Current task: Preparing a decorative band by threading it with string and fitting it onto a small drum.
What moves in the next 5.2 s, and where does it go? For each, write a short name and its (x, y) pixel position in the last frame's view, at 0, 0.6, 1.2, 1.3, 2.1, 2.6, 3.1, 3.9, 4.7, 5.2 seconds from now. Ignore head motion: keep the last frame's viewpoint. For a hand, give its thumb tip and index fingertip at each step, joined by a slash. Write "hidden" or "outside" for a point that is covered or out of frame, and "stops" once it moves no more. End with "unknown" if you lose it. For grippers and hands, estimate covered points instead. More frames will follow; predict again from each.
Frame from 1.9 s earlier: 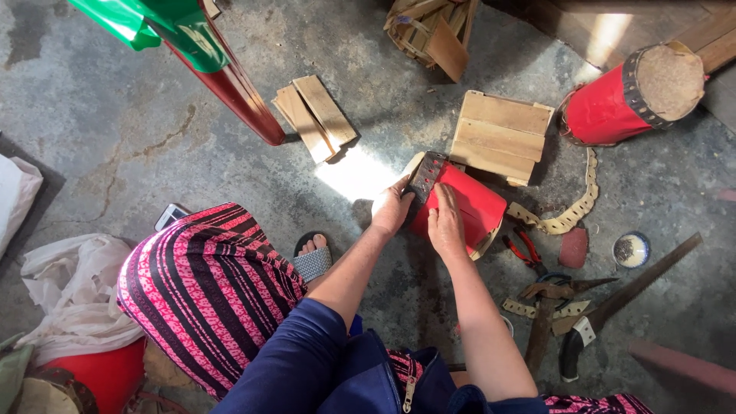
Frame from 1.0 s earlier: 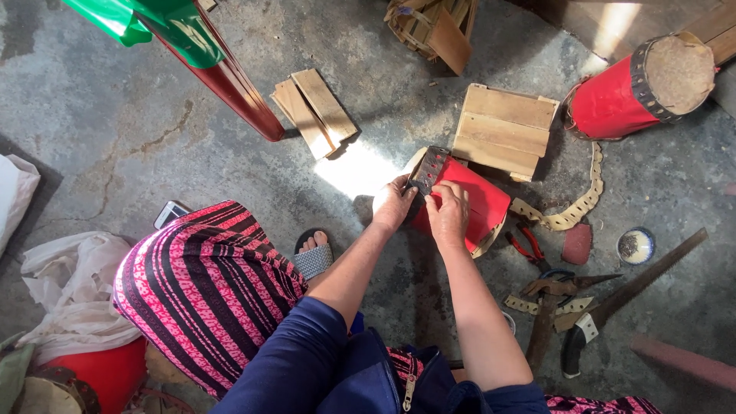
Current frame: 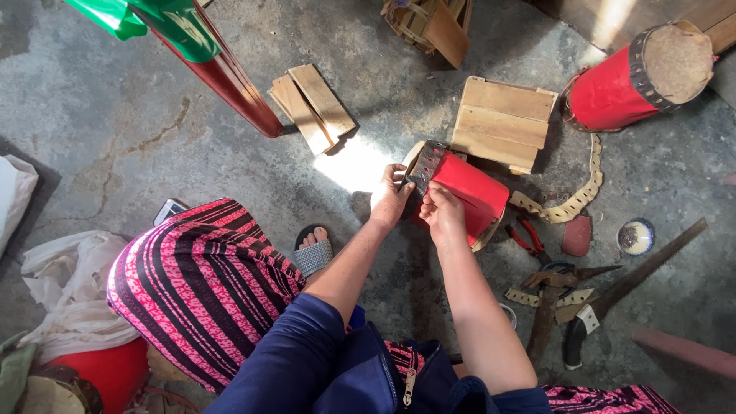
small red drum: (460, 193) (462, 193) (459, 191) (459, 193) (461, 195) (463, 194) (462, 191) (460, 194) (448, 180) (448, 189)
dark perforated band: (424, 168) (422, 169) (420, 168) (420, 170) (421, 172) (422, 171) (419, 170) (416, 173) (395, 168) (403, 168)
left hand: (411, 184)/(403, 168) (413, 186)/(408, 165) (405, 176)/(407, 172) (403, 179)/(407, 173) (403, 189)/(401, 184) (404, 192)/(400, 186) (409, 191)/(405, 185) (397, 202)/(396, 193) (337, 160)/(334, 167) (373, 140)/(379, 143)
right hand: (432, 189)/(430, 182) (430, 187)/(430, 181) (423, 196)/(428, 180) (424, 196)/(427, 181) (427, 198)/(426, 188) (434, 196)/(432, 188) (427, 190)/(429, 177) (421, 202)/(421, 194) (432, 220)/(445, 194) (433, 218)/(441, 200)

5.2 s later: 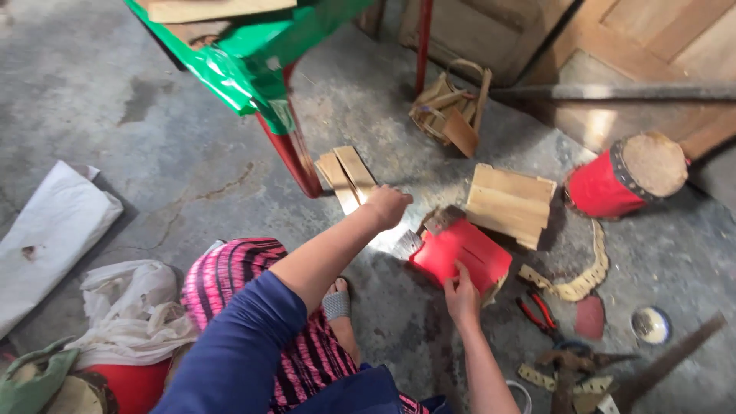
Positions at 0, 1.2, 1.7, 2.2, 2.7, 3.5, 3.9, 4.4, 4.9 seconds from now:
small red drum: (462, 255) (462, 273) (455, 268) (444, 261) (451, 257) stops
purple string: hidden outside (393, 0) (476, 125) (592, 298) (717, 343) (629, 293) (602, 337) outside
purple string: hidden hidden hidden hidden (564, 308) (458, 178) (458, 178) (473, 168) (553, 269)
right hand: (447, 279)/(456, 264) (461, 316)/(467, 300) (453, 308)/(456, 293) (481, 291)/(484, 277) (659, 298)/(588, 270) (676, 333)/(672, 315) (627, 344)/(624, 325) (646, 348)/(636, 340) outside

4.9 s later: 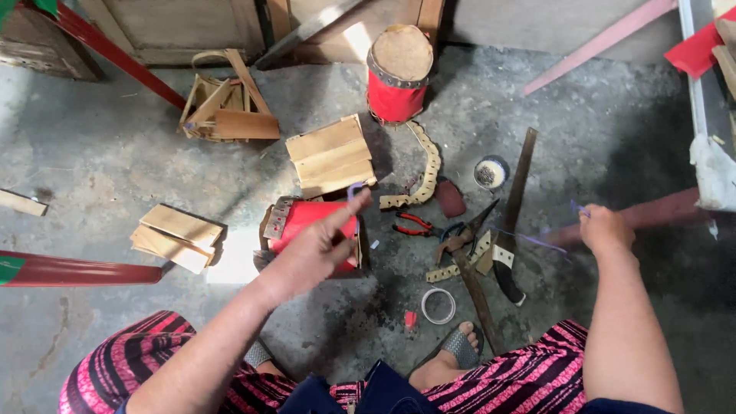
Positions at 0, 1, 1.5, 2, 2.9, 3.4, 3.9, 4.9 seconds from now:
purple string: (552, 232) (522, 272) stops
purple string: (357, 190) (401, 234) (407, 254) (403, 260) (390, 241) (397, 205) (439, 189) (333, 215)
left hand: (350, 243)/(371, 187) (396, 278)/(407, 270) (378, 229)/(378, 233) (377, 233)/(383, 234) (374, 222)/(381, 228) (333, 193)/(343, 194) (342, 194)/(350, 196) (303, 184)/(305, 186)
right hand: (581, 215)/(581, 212) (394, 236)/(390, 220) (398, 231)/(391, 211) (395, 235)/(382, 212) (399, 233)/(398, 232) (455, 196)/(459, 192) (553, 180)/(562, 175) (582, 191)/(592, 183)

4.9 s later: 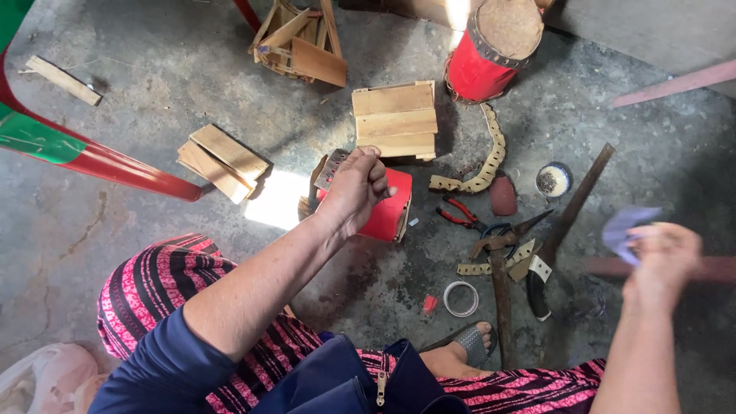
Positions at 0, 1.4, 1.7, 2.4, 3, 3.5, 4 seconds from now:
small red drum: (370, 202) (370, 202) (362, 191) (360, 196) (348, 194) (349, 193) (349, 185)
purple string: (390, 191) (417, 195) (414, 195) (409, 207) (391, 180) (397, 187) (398, 197)
left hand: (375, 152)/(376, 154) (289, 204)/(281, 195) (281, 225)/(294, 206) (279, 207)/(288, 218) (319, 237)/(307, 217) (302, 214)/(291, 214) (290, 191)/(274, 176)
right hand: (649, 235)/(663, 230) (417, 195)/(413, 188) (401, 193)/(405, 195) (400, 208)/(403, 211) (356, 219)/(375, 171) (364, 228)/(378, 179) (369, 230)/(380, 186)

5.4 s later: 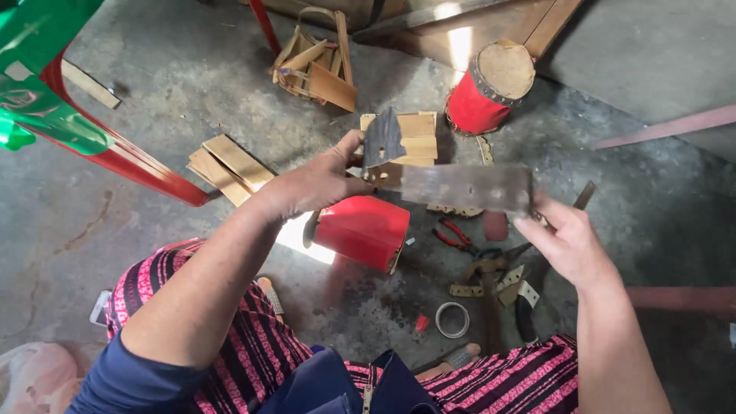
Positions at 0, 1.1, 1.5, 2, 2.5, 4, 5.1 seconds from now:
dark perforated band: (449, 184) (477, 222) (490, 223) (478, 244) (472, 245) (467, 241) (469, 236)
purple string: (536, 216) hidden hidden (530, 230) (505, 229) (509, 196) (490, 214)
left hand: (367, 191)/(382, 153) (423, 239)/(441, 214) (429, 240)/(454, 205) (433, 241)/(428, 237) (439, 246)/(445, 229) (442, 250)/(455, 244) (438, 241)/(450, 241)
right hand: (528, 222)/(521, 200) (557, 186)/(553, 174) (575, 205)/(540, 198) (529, 242)/(525, 235) (506, 249)/(504, 245) (498, 232)/(496, 213) (504, 212)/(499, 198)

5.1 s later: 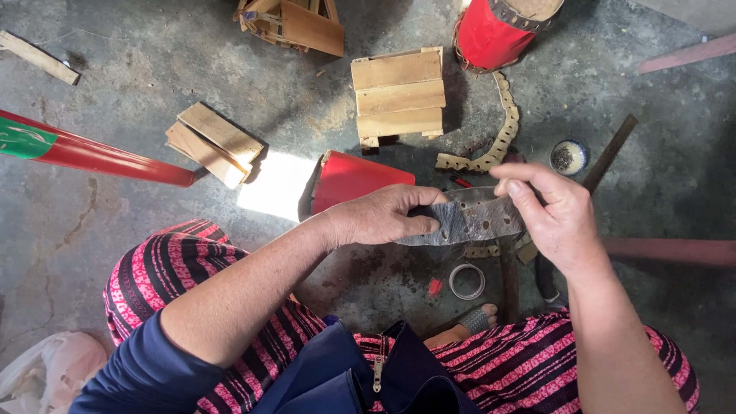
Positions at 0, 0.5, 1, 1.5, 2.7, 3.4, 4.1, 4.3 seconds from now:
dark perforated band: (467, 219) (470, 187) (465, 179) (460, 182) (465, 186) (463, 193) (457, 194) (456, 196)
purple string: (492, 190) (483, 196) (481, 209) (492, 212) (482, 221) (462, 213) (476, 213) (469, 217)
left hand: (430, 227)/(445, 225) (429, 208)/(444, 202) (428, 204)/(442, 200) (431, 207)/(456, 192) (435, 213)/(464, 188) (436, 218)/(460, 201) (436, 204)/(453, 185) (437, 202)/(451, 186)
right hand: (510, 186)/(503, 169) (507, 202)/(503, 198) (503, 215)/(501, 212) (515, 216)/(511, 211) (506, 228)/(499, 220) (477, 217)/(470, 213) (499, 226)/(493, 204) (474, 227)/(468, 216)

